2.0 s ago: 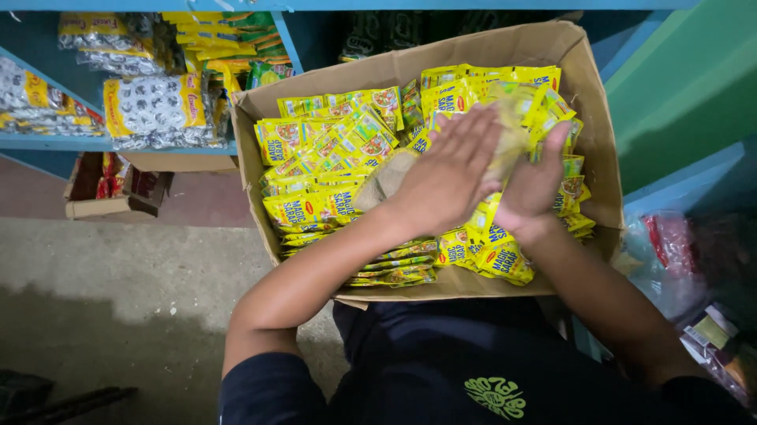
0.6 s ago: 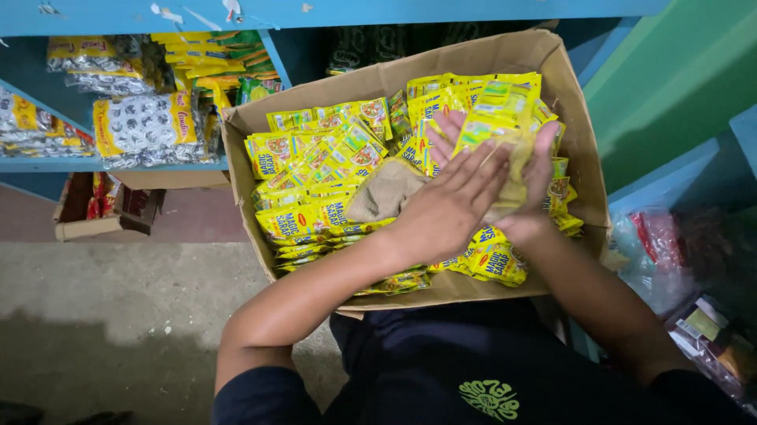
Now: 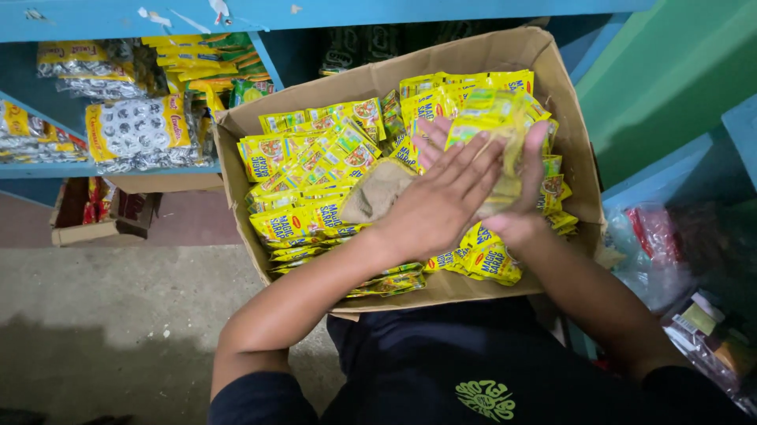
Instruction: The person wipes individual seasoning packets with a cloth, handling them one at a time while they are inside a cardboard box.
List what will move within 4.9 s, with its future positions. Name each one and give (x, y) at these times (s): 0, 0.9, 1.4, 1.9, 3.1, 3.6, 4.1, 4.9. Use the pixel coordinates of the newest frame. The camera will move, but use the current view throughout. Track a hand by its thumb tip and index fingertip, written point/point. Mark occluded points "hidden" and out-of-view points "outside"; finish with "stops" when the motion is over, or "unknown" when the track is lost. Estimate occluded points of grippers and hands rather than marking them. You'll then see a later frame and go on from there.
beige wiping cloth: (426, 187) (428, 181) (423, 187) (429, 162) (427, 169) (430, 171) (425, 167) (431, 173)
strip of yellow seasoning packets: (487, 153) (484, 159) (496, 150) (486, 152) (474, 134) (474, 135) (467, 135) (500, 135)
left hand: (484, 204)/(499, 155) (485, 207)/(492, 153) (491, 217)/(497, 160) (458, 184)/(459, 124) (481, 183)/(471, 121) (478, 184)/(475, 127) (462, 177)/(466, 122) (459, 187)/(463, 142)
right hand: (542, 125)/(441, 111) (544, 131)/(436, 121) (566, 121)/(460, 99) (545, 112)/(454, 93) (552, 125)/(479, 103) (554, 125)/(475, 114) (548, 126)/(468, 113) (493, 140)/(478, 53)

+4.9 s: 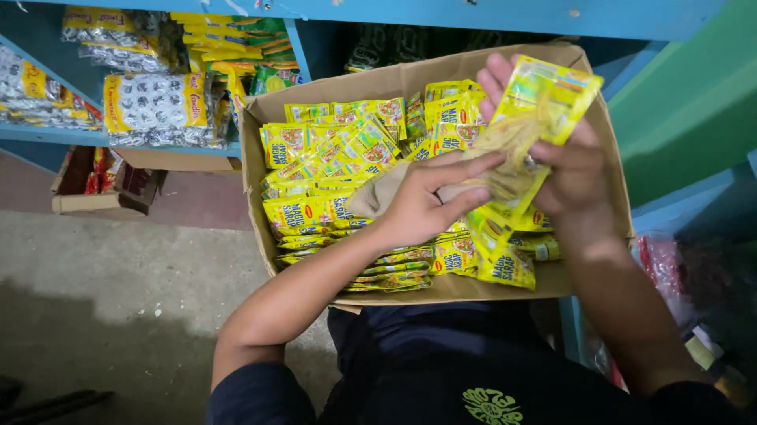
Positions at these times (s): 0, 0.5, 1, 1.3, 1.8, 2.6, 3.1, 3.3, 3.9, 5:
beige wiping cloth: (455, 175) (441, 142) (450, 148) (456, 182) (458, 188) (451, 143) (450, 132) (434, 161) (431, 184) (452, 146)
strip of yellow seasoning packets: (530, 144) (496, 157) (485, 174) (482, 182) (493, 173) (472, 181) (473, 176) (482, 176) (479, 178) (479, 183)
left hand: (481, 192)/(492, 148) (473, 162)/(480, 127) (484, 168)/(471, 114) (511, 210)/(522, 160) (512, 210)/(528, 162) (475, 146)/(469, 132) (474, 138)/(469, 135) (469, 166)/(465, 169) (492, 189)/(491, 189) (484, 150)/(472, 155)
right hand: (523, 148)/(516, 61) (517, 127)/(473, 116) (554, 139)/(480, 121) (528, 148)/(486, 131) (558, 143)/(486, 107) (529, 145)/(471, 136) (529, 149)/(471, 132) (542, 142)/(478, 120) (538, 128)/(461, 129) (548, 147)/(482, 143)

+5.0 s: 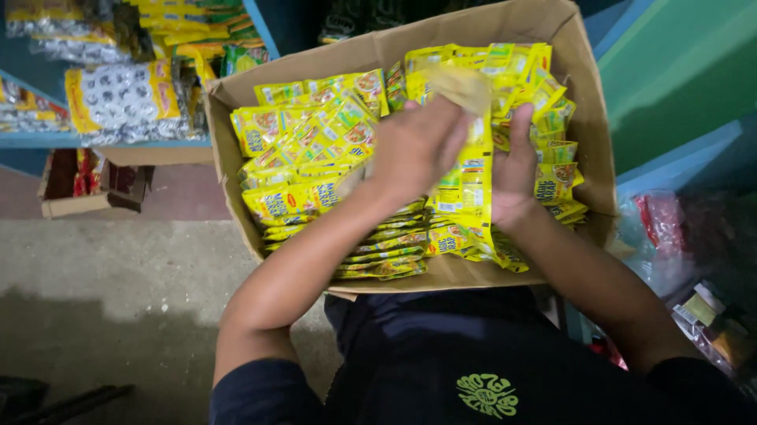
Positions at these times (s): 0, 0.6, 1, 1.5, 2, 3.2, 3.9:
beige wiping cloth: (432, 120) (417, 117) (421, 119) (415, 157) (424, 158) (413, 154) (424, 143)
strip of yellow seasoning packets: (465, 158) (462, 156) (474, 152) (478, 156) (467, 161) (484, 155) (466, 158)
left hand: (466, 123)/(454, 128) (447, 129)/(436, 134) (457, 125)/(443, 131) (462, 151)/(451, 155) (490, 150)/(492, 137) (474, 153)/(470, 153) (480, 137)/(471, 145)
right hand: (536, 114)/(466, 114) (524, 122)/(452, 109) (494, 127)/(469, 115) (533, 95)/(469, 88) (533, 115)/(477, 112) (550, 100)/(475, 91) (525, 118)/(465, 119)

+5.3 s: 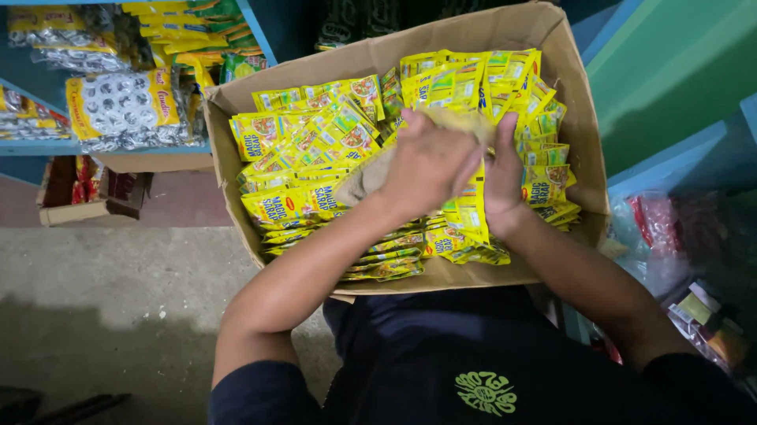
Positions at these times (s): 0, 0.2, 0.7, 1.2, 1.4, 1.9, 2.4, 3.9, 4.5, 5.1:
beige wiping cloth: (420, 151) (402, 138) (406, 139) (412, 153) (415, 161) (416, 149) (411, 136) (416, 167) (413, 170) (407, 170)
left hand: (477, 145)/(466, 153) (444, 131)/(431, 140) (452, 139)/(439, 148) (469, 153)/(456, 162) (478, 153)/(471, 157) (471, 141)/(459, 148) (464, 127)/(452, 131) (493, 207)/(498, 154) (504, 222)/(496, 147) (502, 205)/(489, 133)
right hand: (514, 125)/(450, 121) (525, 121)/(455, 110) (532, 120)/(462, 116) (529, 114)/(457, 119) (519, 122)/(464, 131) (531, 121)/(472, 114) (515, 119)/(472, 121) (542, 95)/(443, 87) (541, 87)/(472, 70) (527, 99)/(480, 87)

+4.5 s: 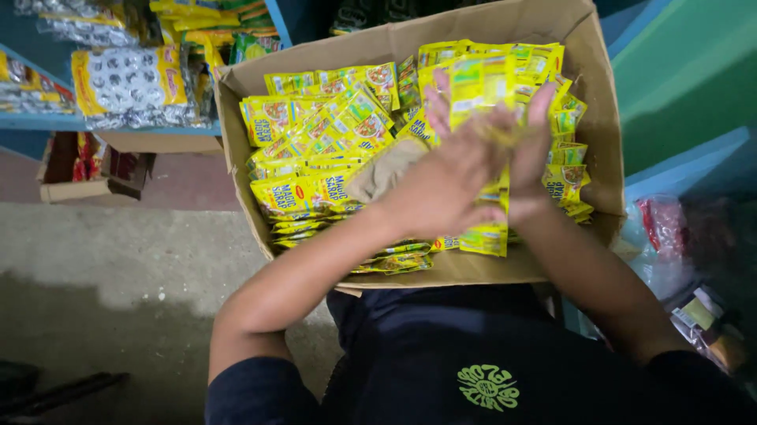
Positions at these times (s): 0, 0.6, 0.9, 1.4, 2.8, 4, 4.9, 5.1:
beige wiping cloth: (423, 163) (416, 163) (416, 135) (414, 160) (408, 142) (408, 157) (411, 166) (413, 171)
strip of yellow seasoning packets: (483, 153) (476, 152) (461, 157) (476, 155) (464, 154) stops
left hand: (514, 219)/(509, 142) (511, 201)/(501, 128) (492, 139)/(474, 60) (506, 188)/(505, 122) (488, 153)/(474, 94) (495, 171)/(481, 108) (500, 202)/(483, 139) (512, 199)/(498, 127)
right hand: (558, 83)/(486, 62) (541, 95)/(492, 81) (525, 116)/(479, 115) (552, 95)/(476, 72) (518, 101)/(480, 91) (518, 107)/(478, 99) (534, 94)/(442, 84) (530, 101)/(458, 91)

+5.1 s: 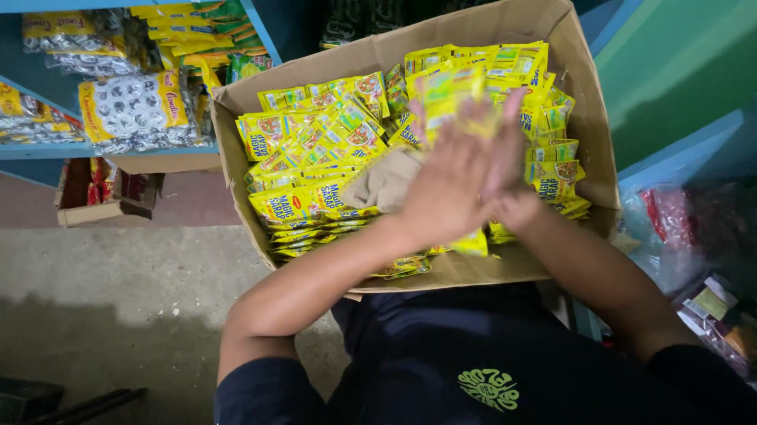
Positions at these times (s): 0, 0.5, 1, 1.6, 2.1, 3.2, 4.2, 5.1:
beige wiping cloth: (408, 171) (407, 173) (404, 168) (409, 167) (426, 124) (453, 111) (380, 146) (392, 101)
strip of yellow seasoning packets: (457, 153) (463, 142) (463, 148) (458, 149) (454, 165) (478, 158) (435, 181) (448, 131)
left hand: (510, 193)/(491, 121) (520, 211)/(495, 136) (500, 188)/(469, 121) (516, 210)/(491, 133) (429, 116)/(418, 58) (504, 169)/(497, 89) (418, 85)/(398, 100) (388, 100)/(386, 69)
right hand: (522, 92)/(448, 87) (536, 89)/(443, 77) (517, 98)/(444, 101) (529, 94)/(428, 92) (472, 137)/(441, 116) (550, 90)/(486, 65) (474, 118)/(395, 155) (530, 90)/(438, 82)

